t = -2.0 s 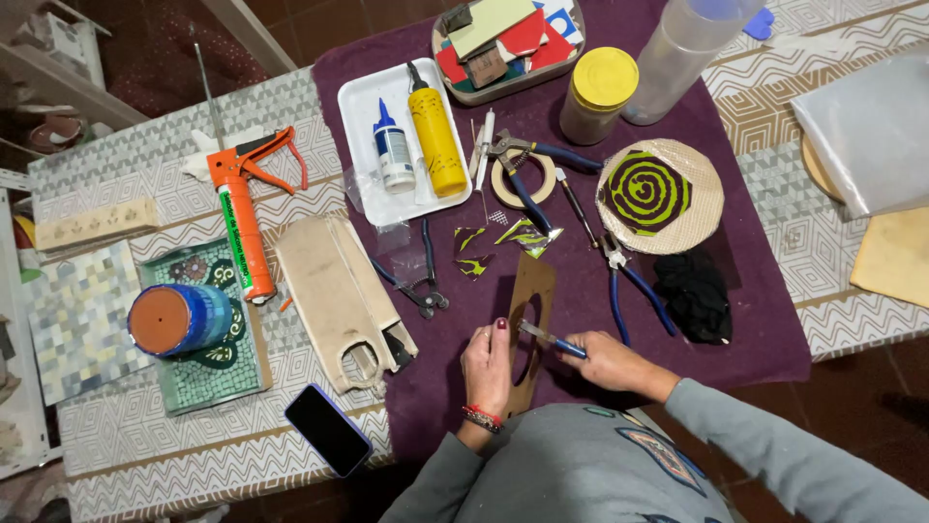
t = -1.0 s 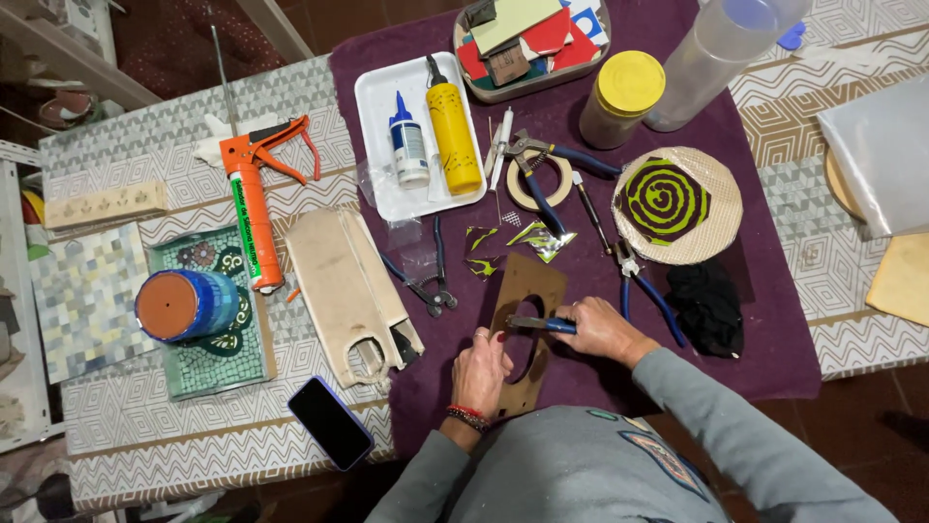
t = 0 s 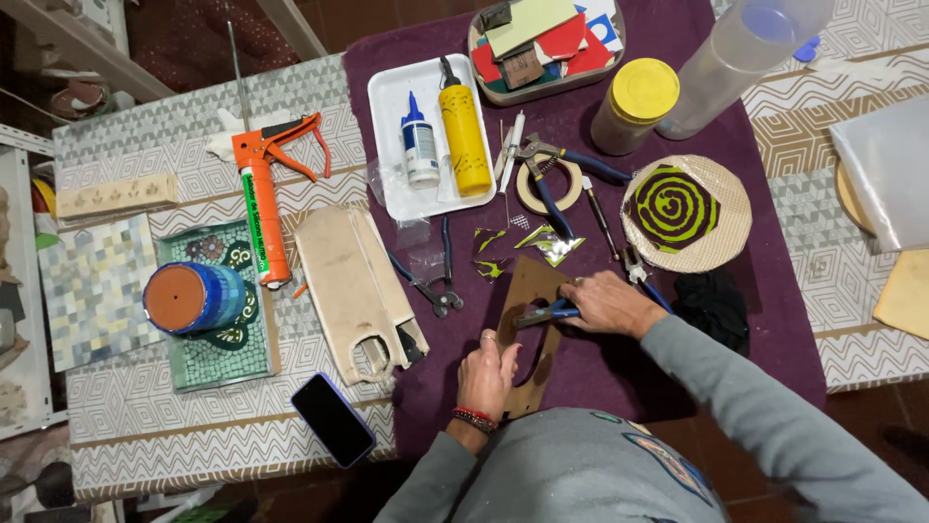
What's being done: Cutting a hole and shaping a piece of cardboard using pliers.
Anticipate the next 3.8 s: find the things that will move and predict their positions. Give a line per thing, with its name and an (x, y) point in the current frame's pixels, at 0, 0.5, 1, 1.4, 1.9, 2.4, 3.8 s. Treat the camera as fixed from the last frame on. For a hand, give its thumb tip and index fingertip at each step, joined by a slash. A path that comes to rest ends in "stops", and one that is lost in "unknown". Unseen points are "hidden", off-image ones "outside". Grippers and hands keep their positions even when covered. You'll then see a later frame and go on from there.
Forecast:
blue-handled pliers: (552, 314) (561, 319) (554, 319) (550, 330) (541, 339) (539, 349) (552, 319)
left hand: (517, 347)/(494, 337) (512, 345)/(493, 335) (512, 345)/(491, 333) (511, 346)/(492, 335) (508, 347)/(493, 339) (513, 344)/(498, 342) (522, 339)/(514, 362)
right hand: (565, 320)/(574, 301) (577, 340)/(584, 320) (570, 331)/(578, 323) (550, 342)/(566, 346) (537, 357)/(554, 372) (535, 370)/(545, 389) (595, 319)/(590, 304)

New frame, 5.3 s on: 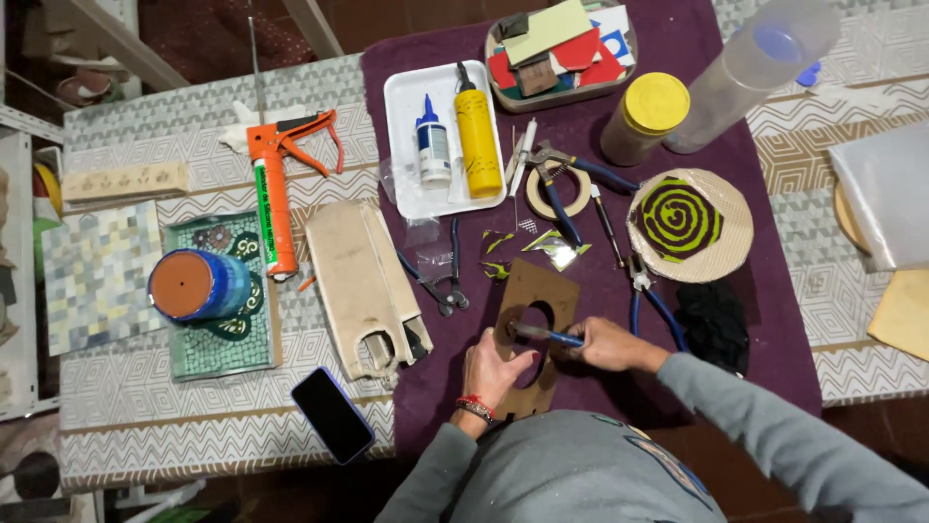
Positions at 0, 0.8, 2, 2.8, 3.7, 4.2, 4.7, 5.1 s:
blue-handled pliers: (552, 336) (545, 354) (566, 312) (561, 311) (560, 316) (555, 318) (560, 328) (565, 339)
left hand: (531, 354)/(502, 338) (549, 350)/(512, 343) (526, 356)/(523, 345) (519, 340)/(518, 345) (517, 342)/(516, 341) (514, 342)/(512, 343) (517, 344)/(505, 334) (519, 342)/(509, 333)
right hand: (573, 357)/(576, 361) (550, 383)/(564, 391) (599, 329)/(597, 279) (595, 322)/(588, 285) (587, 333)/(593, 305) (594, 323)/(595, 307) (603, 332)/(604, 326) (601, 358)/(603, 351)

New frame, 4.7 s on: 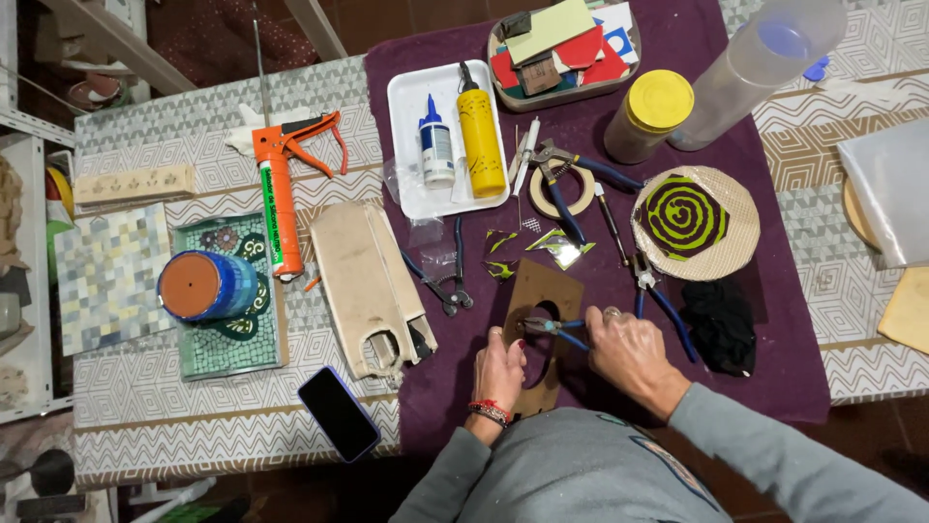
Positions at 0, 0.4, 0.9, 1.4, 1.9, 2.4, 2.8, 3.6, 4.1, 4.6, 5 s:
brown board with oval hole: (539, 340) (541, 338) (538, 338) (540, 339) (538, 338) (538, 338) (551, 338) (575, 320) (577, 328) stops
blue-handled pliers: (559, 328) (564, 340) (564, 338) (559, 348) (554, 357) (557, 348) (580, 325) (608, 332) (616, 337) stops
left hand: (516, 344)/(505, 335) (519, 342)/(508, 333) (519, 343)/(510, 333) (520, 344)/(513, 335) (517, 347)/(517, 344) (514, 344)/(514, 341) (529, 357)/(526, 342) (560, 384)/(565, 335) stops
right hand: (603, 332)/(603, 326) (601, 358)/(603, 351) (589, 359)/(587, 356) (565, 372)/(584, 381) (561, 376)/(574, 391) (569, 377)/(572, 383) (615, 340)/(615, 306) (642, 321)/(625, 294) (653, 324)/(639, 304) (661, 328)/(645, 305) (643, 336)/(635, 308)

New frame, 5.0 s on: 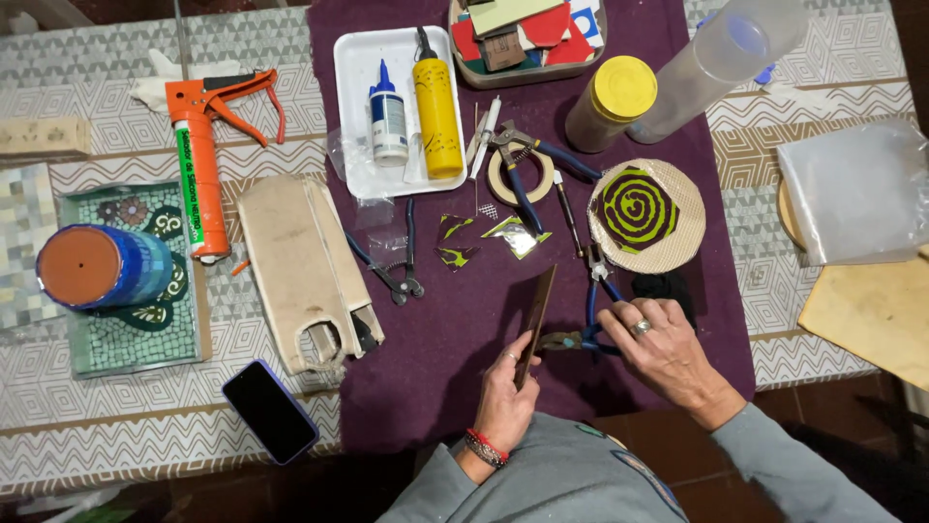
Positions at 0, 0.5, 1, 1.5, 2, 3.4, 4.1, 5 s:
left hand: (527, 381)/(533, 334) (526, 378)/(534, 334) (522, 380)/(533, 332) (524, 379)/(531, 333) (525, 378)/(517, 326) (529, 371)/(537, 339) (528, 372)/(537, 337) (521, 362)/(522, 344)
right hand: (606, 332)/(601, 305) (611, 318)/(594, 295) (605, 318)/(591, 290) (611, 317)/(596, 288) (605, 310)/(603, 301) (610, 318)/(615, 313) (621, 327)/(615, 311) (597, 363)/(595, 335)

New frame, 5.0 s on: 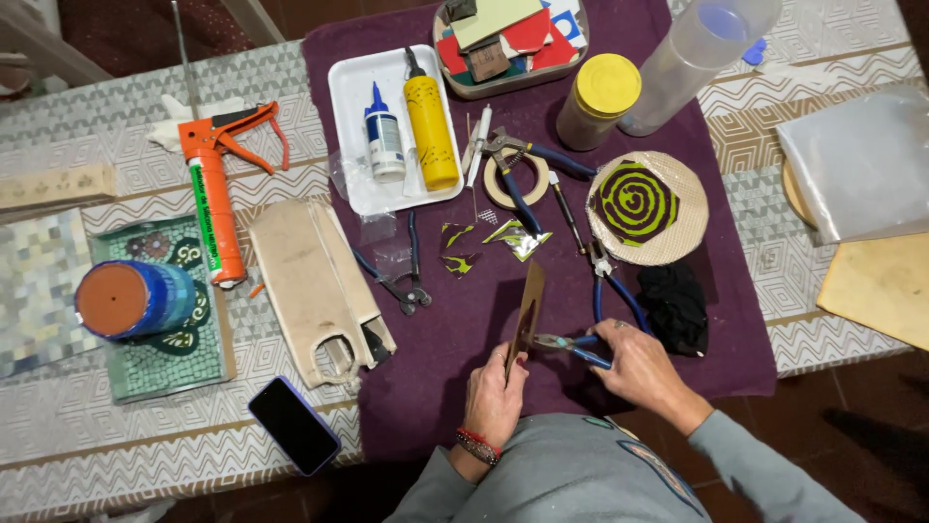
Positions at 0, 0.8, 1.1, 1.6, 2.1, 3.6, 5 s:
brown board with oval hole: (525, 323) (496, 330) (495, 329) (511, 332) (521, 331) (507, 323) (504, 322)
blue-handled pliers: (573, 346) (509, 346) (502, 338) (591, 320) (587, 312) (533, 354) (522, 321)
left hand: (519, 367)/(520, 349) (448, 330)/(460, 336) (445, 318)/(456, 335) (466, 302)/(472, 324) (479, 320)/(474, 296) (500, 373)/(504, 340) (493, 378)/(501, 342)
right hand: (600, 365)/(595, 337) (517, 373)/(518, 384) (513, 367)/(519, 379) (555, 350)/(564, 342) (568, 341)/(567, 329) (553, 358)/(532, 359) (554, 314)/(529, 339)

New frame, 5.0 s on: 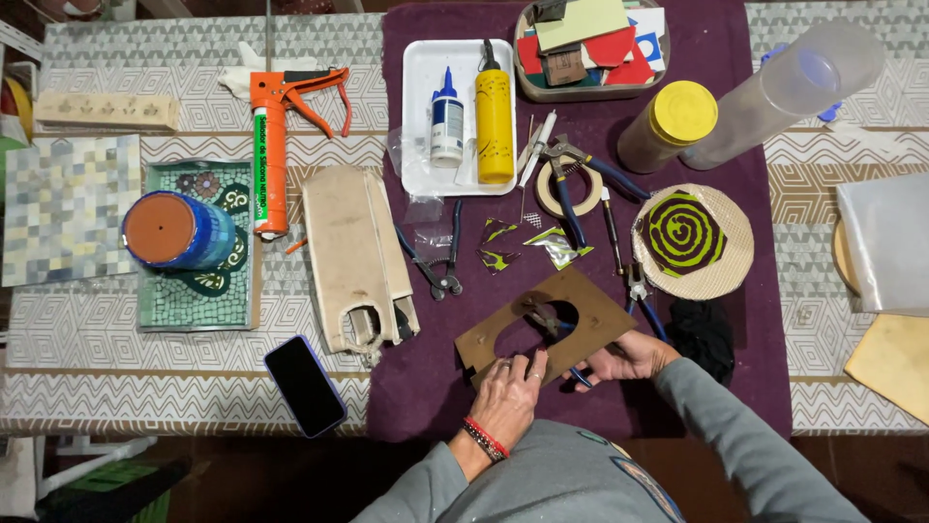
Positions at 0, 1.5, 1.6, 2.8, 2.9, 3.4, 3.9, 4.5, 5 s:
brown board with oval hole: (544, 328) (543, 330) (542, 330) (542, 332) (541, 330) (541, 332) (542, 333) (546, 332) (544, 357)
blue-handled pliers: (560, 331) (551, 327) (550, 327) (541, 336) (540, 336) (540, 337) (535, 339) (585, 380) (642, 309)
left hand: (524, 382)/(538, 347) (526, 384)/(537, 352) (526, 382)/(536, 352) (527, 384)/(536, 353) (526, 383)/(536, 351) (526, 383)/(536, 353) (527, 386)/(537, 353) (533, 399)/(542, 356) (497, 413)/(521, 379)
right hand: (595, 330)/(564, 350) (572, 353)/(576, 373) (571, 360)/(574, 374) (555, 378)/(555, 385) (551, 371)/(551, 383) (550, 367)/(547, 364) (542, 392)/(534, 385) (590, 409)/(576, 386) (652, 323)/(620, 328)

